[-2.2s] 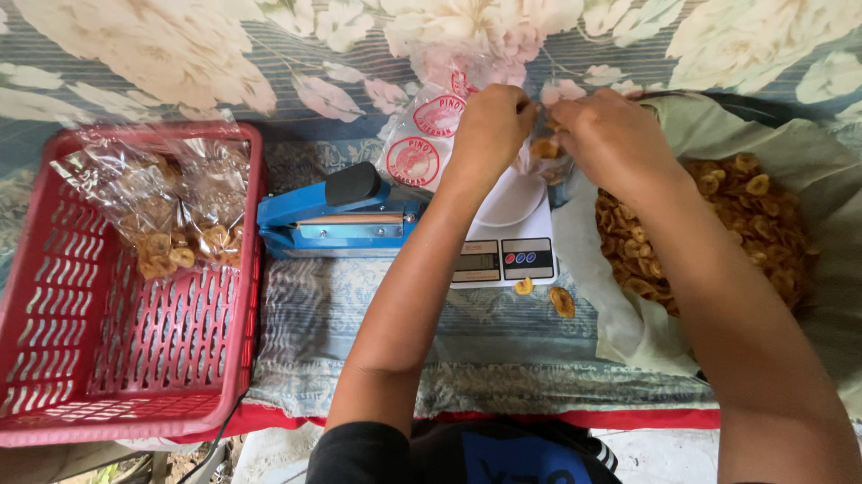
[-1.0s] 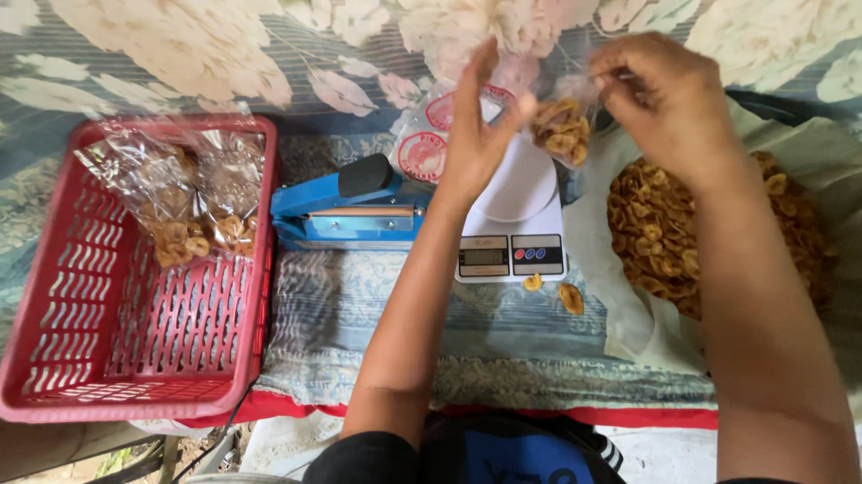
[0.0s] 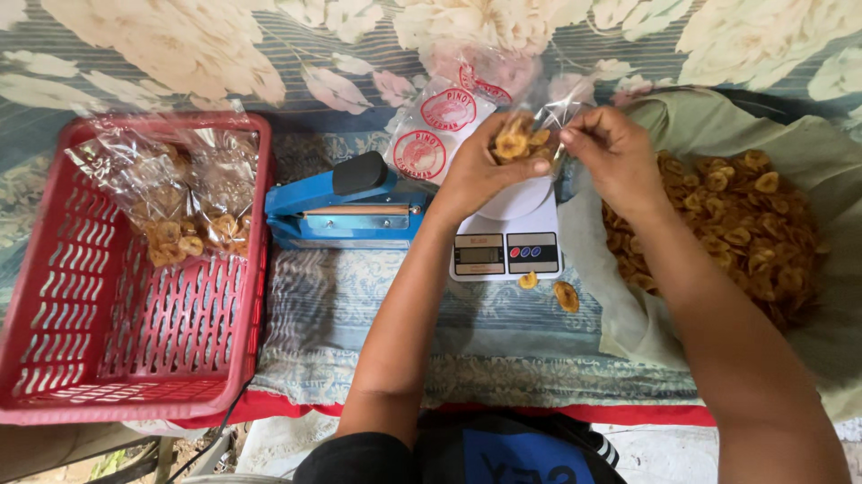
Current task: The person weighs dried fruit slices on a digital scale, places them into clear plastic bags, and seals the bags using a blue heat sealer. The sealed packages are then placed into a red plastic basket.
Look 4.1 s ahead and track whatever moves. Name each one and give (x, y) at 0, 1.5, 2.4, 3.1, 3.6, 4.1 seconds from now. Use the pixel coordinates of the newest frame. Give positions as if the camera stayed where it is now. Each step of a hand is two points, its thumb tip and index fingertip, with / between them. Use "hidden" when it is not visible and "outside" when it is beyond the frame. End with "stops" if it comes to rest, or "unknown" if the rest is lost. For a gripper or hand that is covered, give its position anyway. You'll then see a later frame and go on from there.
clear plastic bag of banana chips: (531, 134) (557, 141) (553, 145) (545, 138) (542, 151) (524, 159)
left hand: (544, 167)/(530, 120) (543, 156)/(526, 90) (542, 176)/(544, 130) (524, 156)/(524, 116) (518, 146)/(518, 118) (499, 128)/(505, 119)
right hand: (565, 137)/(568, 132) (599, 113)/(598, 109) (621, 107)/(616, 96) (602, 115)/(604, 107) (564, 121)/(569, 106) (574, 125)/(579, 87)

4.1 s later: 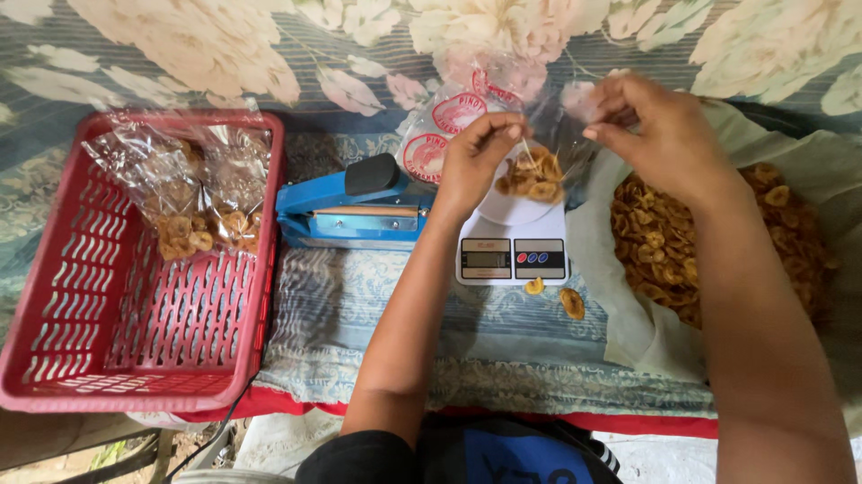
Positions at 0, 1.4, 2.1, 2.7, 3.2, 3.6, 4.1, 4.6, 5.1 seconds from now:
clear plastic bag of banana chips: (536, 164) (516, 177) (516, 175) (518, 172) (509, 161) (509, 159) (509, 167) (515, 176) (513, 178)
left hand: (512, 132)/(519, 123) (485, 171)/(485, 156) (489, 175)/(489, 158) (511, 223)/(502, 170) (511, 215)/(496, 162) (512, 213)/(497, 159) (506, 221)/(495, 166) (503, 219)/(484, 169) (498, 205)/(477, 160)
right hand: (589, 131)/(595, 94) (608, 164)/(600, 138) (613, 162)/(604, 140) (558, 228)/(542, 216) (530, 207)/(531, 196) (525, 211)/(526, 195) (534, 223)/(535, 211) (679, 172)/(685, 165) (667, 181)/(674, 166)

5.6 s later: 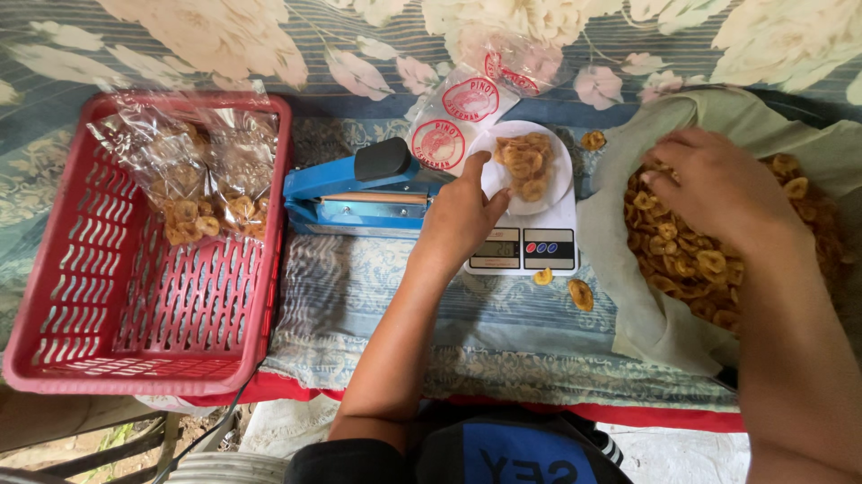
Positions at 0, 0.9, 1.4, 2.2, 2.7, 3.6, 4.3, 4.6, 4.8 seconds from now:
clear plastic bag of banana chips: (524, 167) (516, 159) (527, 169) (526, 171) (526, 171) (547, 160) (556, 158) (557, 162) (574, 159)
left hand: (508, 200)/(486, 156) (513, 210)/(504, 160) (519, 218)/(502, 163) (510, 201)/(483, 156) (505, 198)/(477, 156) (522, 107)/(516, 108) (523, 112)/(520, 116) (532, 104)/(528, 101) (540, 99)/(542, 84)
right hand: (650, 176)/(649, 156) (532, 204)/(534, 175) (570, 221)/(567, 206) (661, 170)/(673, 155) (655, 177)/(665, 163) (600, 145)/(603, 138) (606, 151)/(612, 140) (618, 138)/(624, 125) (630, 127)/(630, 108)

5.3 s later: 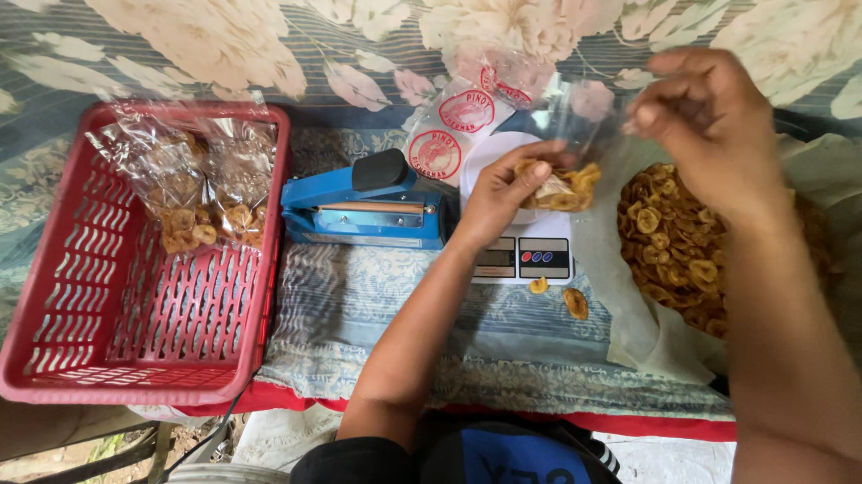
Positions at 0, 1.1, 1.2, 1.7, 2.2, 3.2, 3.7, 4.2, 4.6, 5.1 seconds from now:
clear plastic bag of banana chips: (568, 164) (543, 213) (540, 207) (504, 212) (489, 214) (367, 224) stops
left hand: (544, 168)/(560, 148) (525, 192)/(547, 187) (517, 189)/(539, 182) (470, 197)/(498, 191) (442, 236)/(442, 209) (366, 236)/(369, 226) (365, 225)/(364, 235) (338, 227)/(348, 232) (354, 225)/(372, 225) (353, 226)/(372, 224)
right hand: (648, 110)/(655, 76) (531, 160)/(540, 146) (534, 134)/(543, 128) (554, 167)/(546, 166) (509, 185)/(498, 187) (409, 214)/(390, 201) (410, 241)/(385, 230) (409, 233)/(392, 215) (416, 239)/(390, 222) (411, 260)/(393, 225)

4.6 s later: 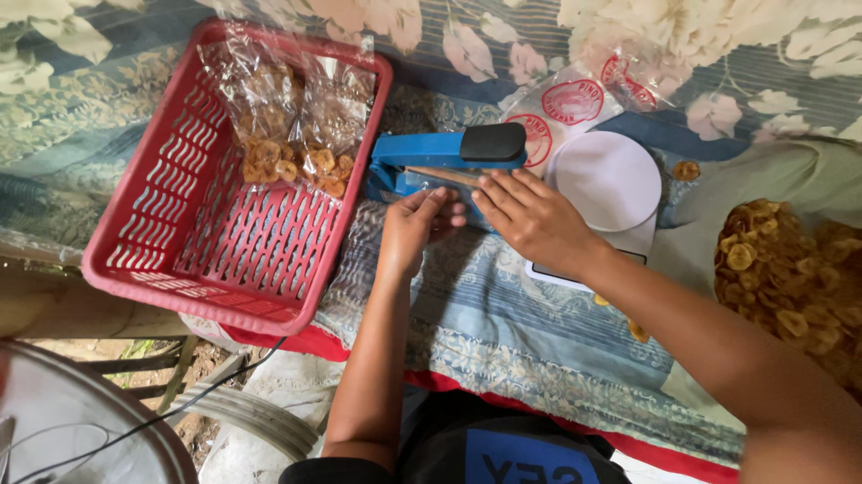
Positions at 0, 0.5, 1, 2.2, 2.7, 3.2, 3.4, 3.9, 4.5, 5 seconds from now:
left hand: (441, 189)/(456, 193) (440, 190)/(456, 193) (440, 189)/(454, 198) (451, 197)/(462, 205) (445, 193)/(458, 206) (452, 199)/(467, 206) (452, 199)/(468, 205) stops
right hand: (506, 219)/(484, 194) (495, 239)/(487, 199) (494, 218)/(479, 191) (511, 132)/(523, 129) (497, 218)/(483, 185) (509, 235)/(486, 203) (523, 217)/(506, 182) (508, 205)/(501, 173) (473, 98)/(466, 83) (399, 128)/(395, 99)

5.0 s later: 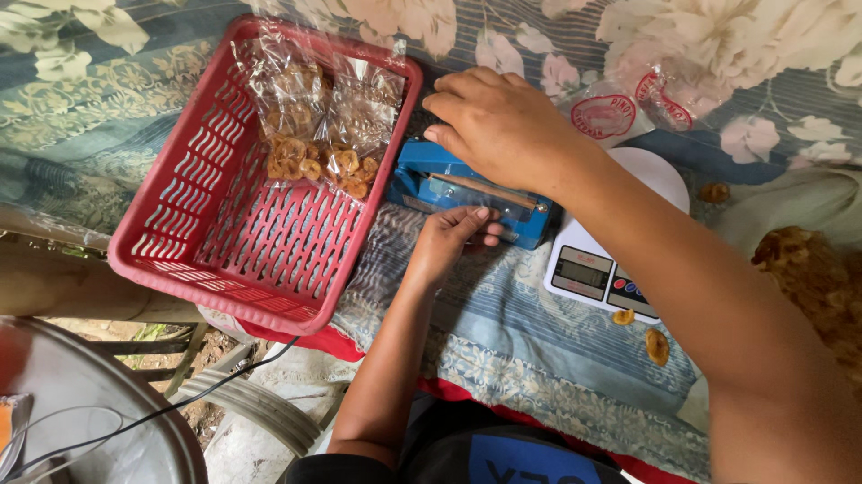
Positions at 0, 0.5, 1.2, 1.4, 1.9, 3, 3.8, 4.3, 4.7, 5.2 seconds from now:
right hand: (434, 137)/(432, 107) (441, 143)/(438, 110) (462, 149)/(460, 129) (467, 152)/(464, 134) (469, 155)/(466, 138) (472, 154)/(471, 131) (479, 150)/(480, 130) (475, 154)/(479, 131) (477, 155)/(479, 130) (476, 157)/(478, 138)

